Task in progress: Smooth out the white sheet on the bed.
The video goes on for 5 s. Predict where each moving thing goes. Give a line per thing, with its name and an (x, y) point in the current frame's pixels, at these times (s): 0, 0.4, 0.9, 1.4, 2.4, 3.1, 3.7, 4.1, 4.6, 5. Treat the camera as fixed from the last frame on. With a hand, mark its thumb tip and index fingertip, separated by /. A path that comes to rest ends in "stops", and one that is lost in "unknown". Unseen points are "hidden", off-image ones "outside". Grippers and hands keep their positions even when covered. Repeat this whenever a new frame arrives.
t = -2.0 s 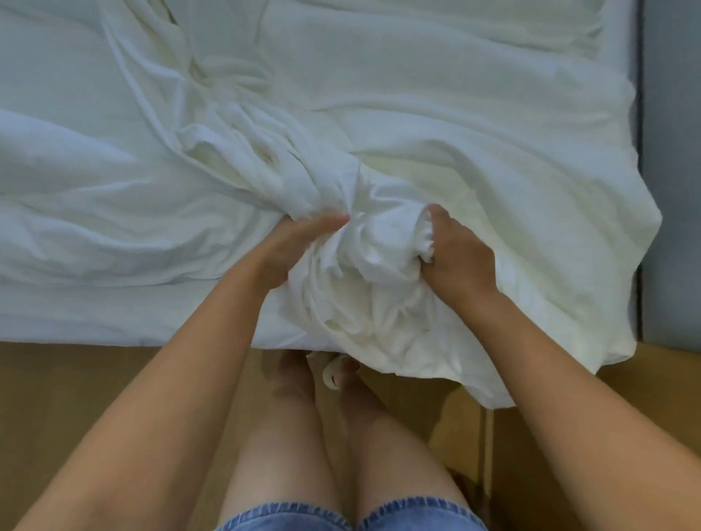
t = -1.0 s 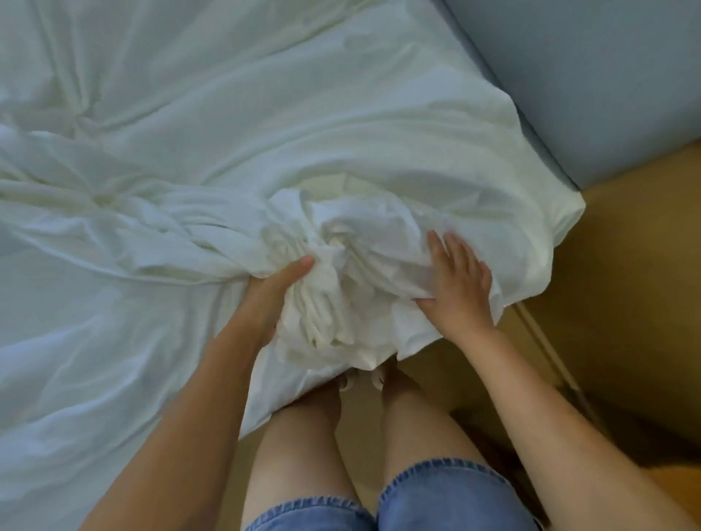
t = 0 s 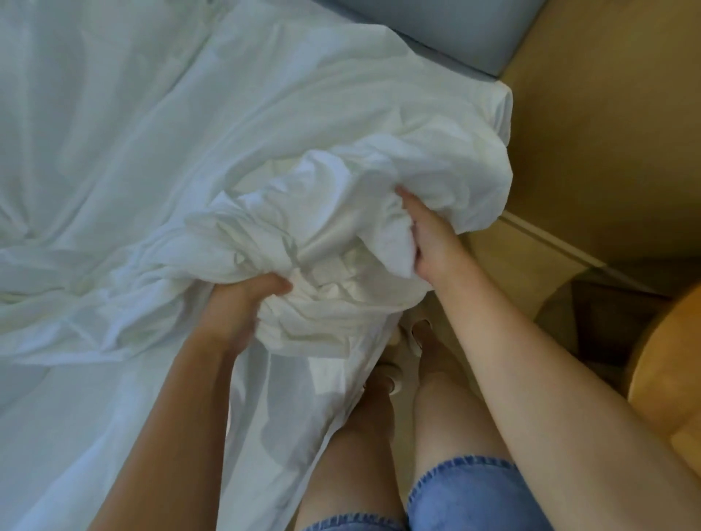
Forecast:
white sheet (duvet cover): (285, 192) (277, 187) (279, 178) (291, 171) (288, 187) (268, 209) (222, 241) (189, 250) (90, 319) (114, 321)
white quilt: (66, 432) (66, 432) (66, 432) (66, 432) (66, 432) (66, 432) (66, 432) (66, 432) outside outside
left hand: (293, 285)/(286, 270) (305, 268)/(313, 246) (324, 222)/(318, 216) (328, 220)/(326, 213) (239, 257)/(227, 261) (240, 303)/(222, 297) (208, 365)/(189, 364) (202, 352)/(191, 366) outside (72, 496)/(88, 486)
right hand: (396, 184)/(390, 192) (335, 214)/(348, 194) (317, 225)/(315, 216) (325, 205)/(303, 225) (382, 157)/(365, 155) (301, 184)/(306, 179) (241, 245)/(240, 267) (204, 282)/(209, 283) (182, 267)/(165, 270) (183, 291)/(186, 303)

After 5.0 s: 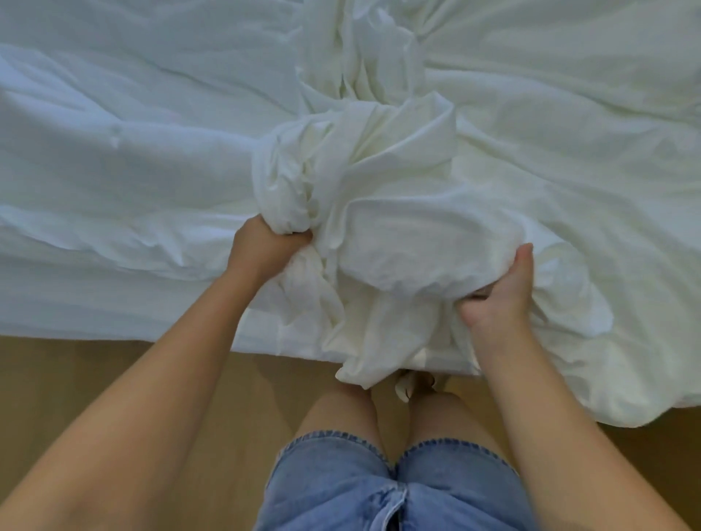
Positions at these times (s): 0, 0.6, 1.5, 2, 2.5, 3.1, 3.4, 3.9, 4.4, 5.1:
white sheet (duvet cover): (460, 197) (417, 145) (376, 121) (318, 146) (310, 155) (287, 108) (278, 132) (257, 120) (260, 92) (405, 116)
white quilt: (131, 131) (49, 104) outside outside outside outside outside outside outside outside
left hand: (311, 231)/(294, 226) (260, 201)/(261, 189) (256, 208)/(241, 197) (78, 166)/(85, 181) (172, 213)/(167, 202) (83, 135)/(86, 155) (139, 156)/(142, 161) (94, 128)/(97, 123) (137, 134)/(162, 144) (239, 174)/(258, 165)
right hand: (511, 241)/(479, 236) (391, 167)/(363, 152) (309, 153)/(285, 147) (346, 246)/(348, 224) (245, 154)/(226, 164) (296, 179)/(288, 157) (204, 174)/(197, 184) (225, 150)/(251, 134) (296, 102)/(266, 87) (315, 115)/(323, 120)

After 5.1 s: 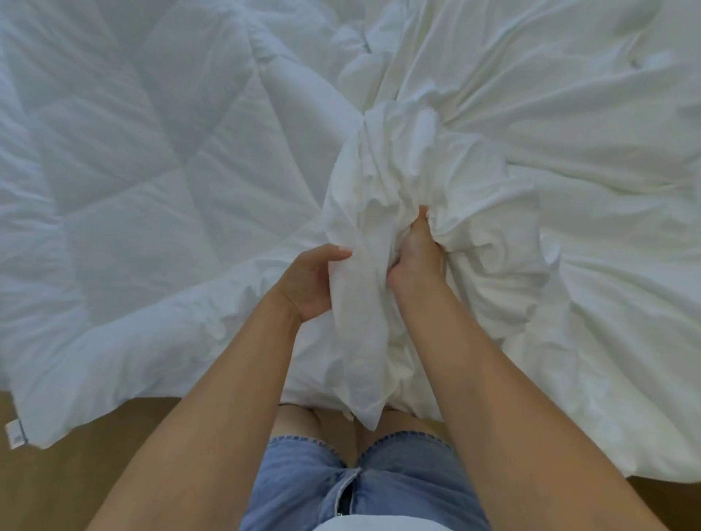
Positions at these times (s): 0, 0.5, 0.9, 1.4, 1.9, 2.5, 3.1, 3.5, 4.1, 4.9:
white sheet (duvet cover): (504, 214) (410, 184) (396, 227) (364, 224) (258, 243) (293, 244) (268, 244) (290, 212) (304, 177) (274, 191)
white quilt: (164, 186) (108, 146) (118, 196) (121, 213) (108, 177) (104, 219) (91, 167) (72, 254) stops
left hand: (363, 263)/(377, 254) (200, 238)/(191, 252) (218, 268)/(228, 268) (219, 278)/(230, 288) (84, 278)/(76, 293) (177, 295)/(184, 284) (111, 251)/(148, 260) (227, 178)/(244, 203) (206, 220)/(220, 209) (110, 214)/(117, 228)
right hand: (409, 204)/(407, 204) (413, 190)/(393, 193) (373, 288)/(358, 299) (265, 246)/(280, 250) (241, 293)/(237, 274) (198, 261)/(201, 264) (222, 288)/(229, 279) (183, 268)/(206, 300) (273, 167)/(264, 166) (136, 274)/(169, 237)

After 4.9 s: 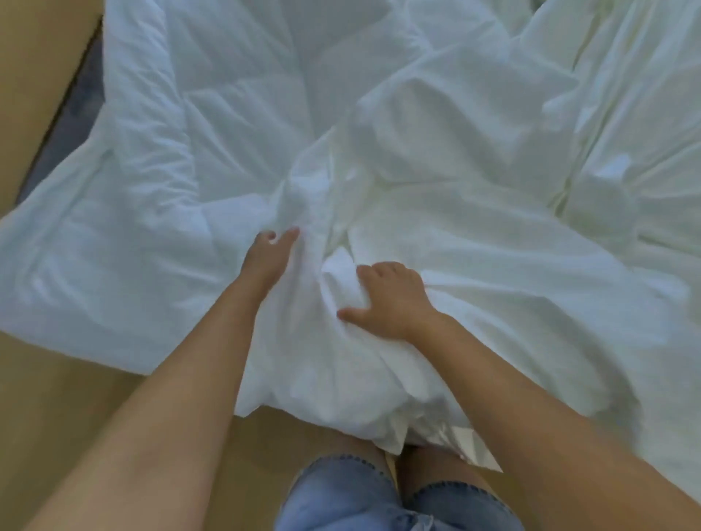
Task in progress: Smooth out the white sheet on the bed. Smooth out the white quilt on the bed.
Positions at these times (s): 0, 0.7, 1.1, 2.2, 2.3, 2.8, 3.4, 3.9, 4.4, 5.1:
white sheet (duvet cover): (493, 241) (484, 252) (471, 242) (483, 263) (491, 269) (488, 275) (466, 269) (431, 254) (414, 264) (399, 253)
left hand: (294, 229)/(283, 239) (330, 331)/(341, 330) (316, 326)/(319, 314) (303, 345)/(317, 338) (314, 359)/(326, 334) (294, 306)/(305, 300) (266, 304)/(274, 317) (198, 318)/(197, 318) (204, 350)/(196, 349) outside/(131, 525)
right hand: (336, 307)/(358, 266) (323, 321)/(323, 339) (354, 311)/(346, 298) (341, 314)/(346, 318) (339, 320)/(342, 318) (355, 302)/(367, 314) (299, 290)/(300, 284) (321, 332)/(329, 328) (345, 338)/(347, 338) (198, 472)/(201, 487)

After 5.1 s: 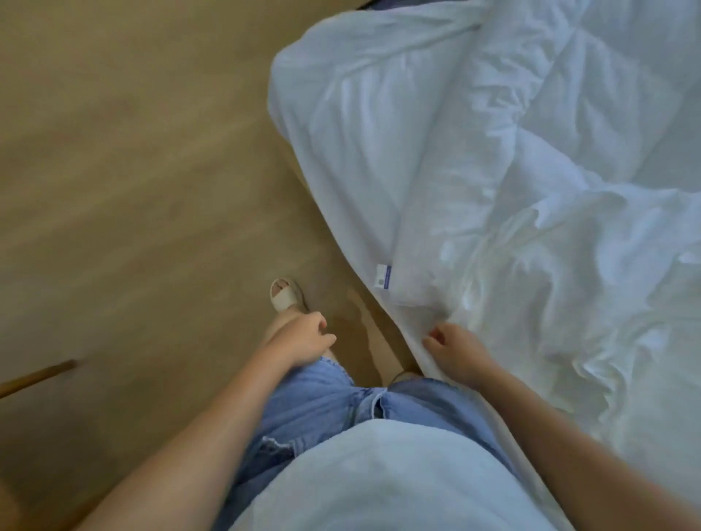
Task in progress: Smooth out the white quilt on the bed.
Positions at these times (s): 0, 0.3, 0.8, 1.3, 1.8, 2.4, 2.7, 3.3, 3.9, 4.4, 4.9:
white sheet (duvet cover): (586, 307) (586, 307) (586, 307) (586, 307) (586, 307) (586, 307) (586, 307) (586, 307) (586, 307) (586, 307) (651, 380)
left hand: (333, 333)/(324, 327) (211, 255)/(208, 257) (163, 34)/(163, 43) outside outside outside outside outside outside outside outside
right hand: (427, 339)/(434, 353) (296, 206)/(303, 217) (271, 20)/(278, 28) outside outside outside outside outside outside outside outside

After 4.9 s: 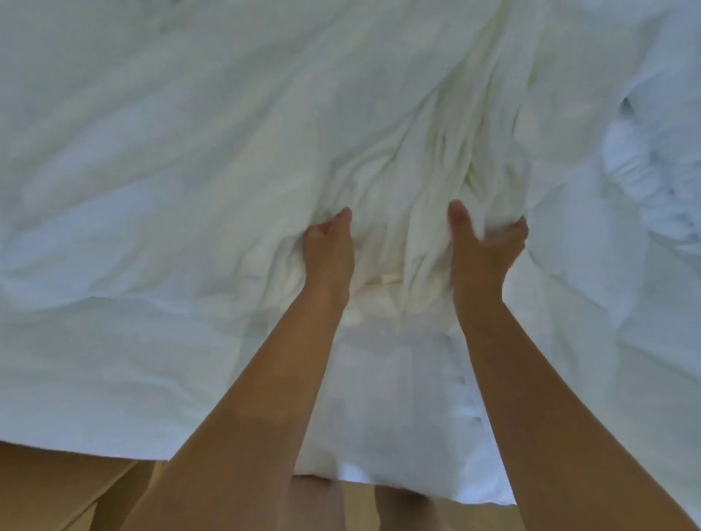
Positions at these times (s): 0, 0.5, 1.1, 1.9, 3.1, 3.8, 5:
white sheet (duvet cover): (329, 153) (308, 162) (340, 134) (398, 67) (379, 86) (386, 135) (576, 212)
left hand: (343, 210)/(352, 228) (274, 260)/(267, 277) (426, 162)/(394, 177) (429, 113)/(431, 125) (351, 150)/(354, 147) (399, 219)/(425, 178) (526, 238)/(517, 229)
right hand: (450, 201)/(496, 215) (370, 203)/(421, 199) (371, 213)/(365, 217) (436, 146)/(414, 159) (417, 188)/(419, 180) (461, 268)/(455, 259) outside

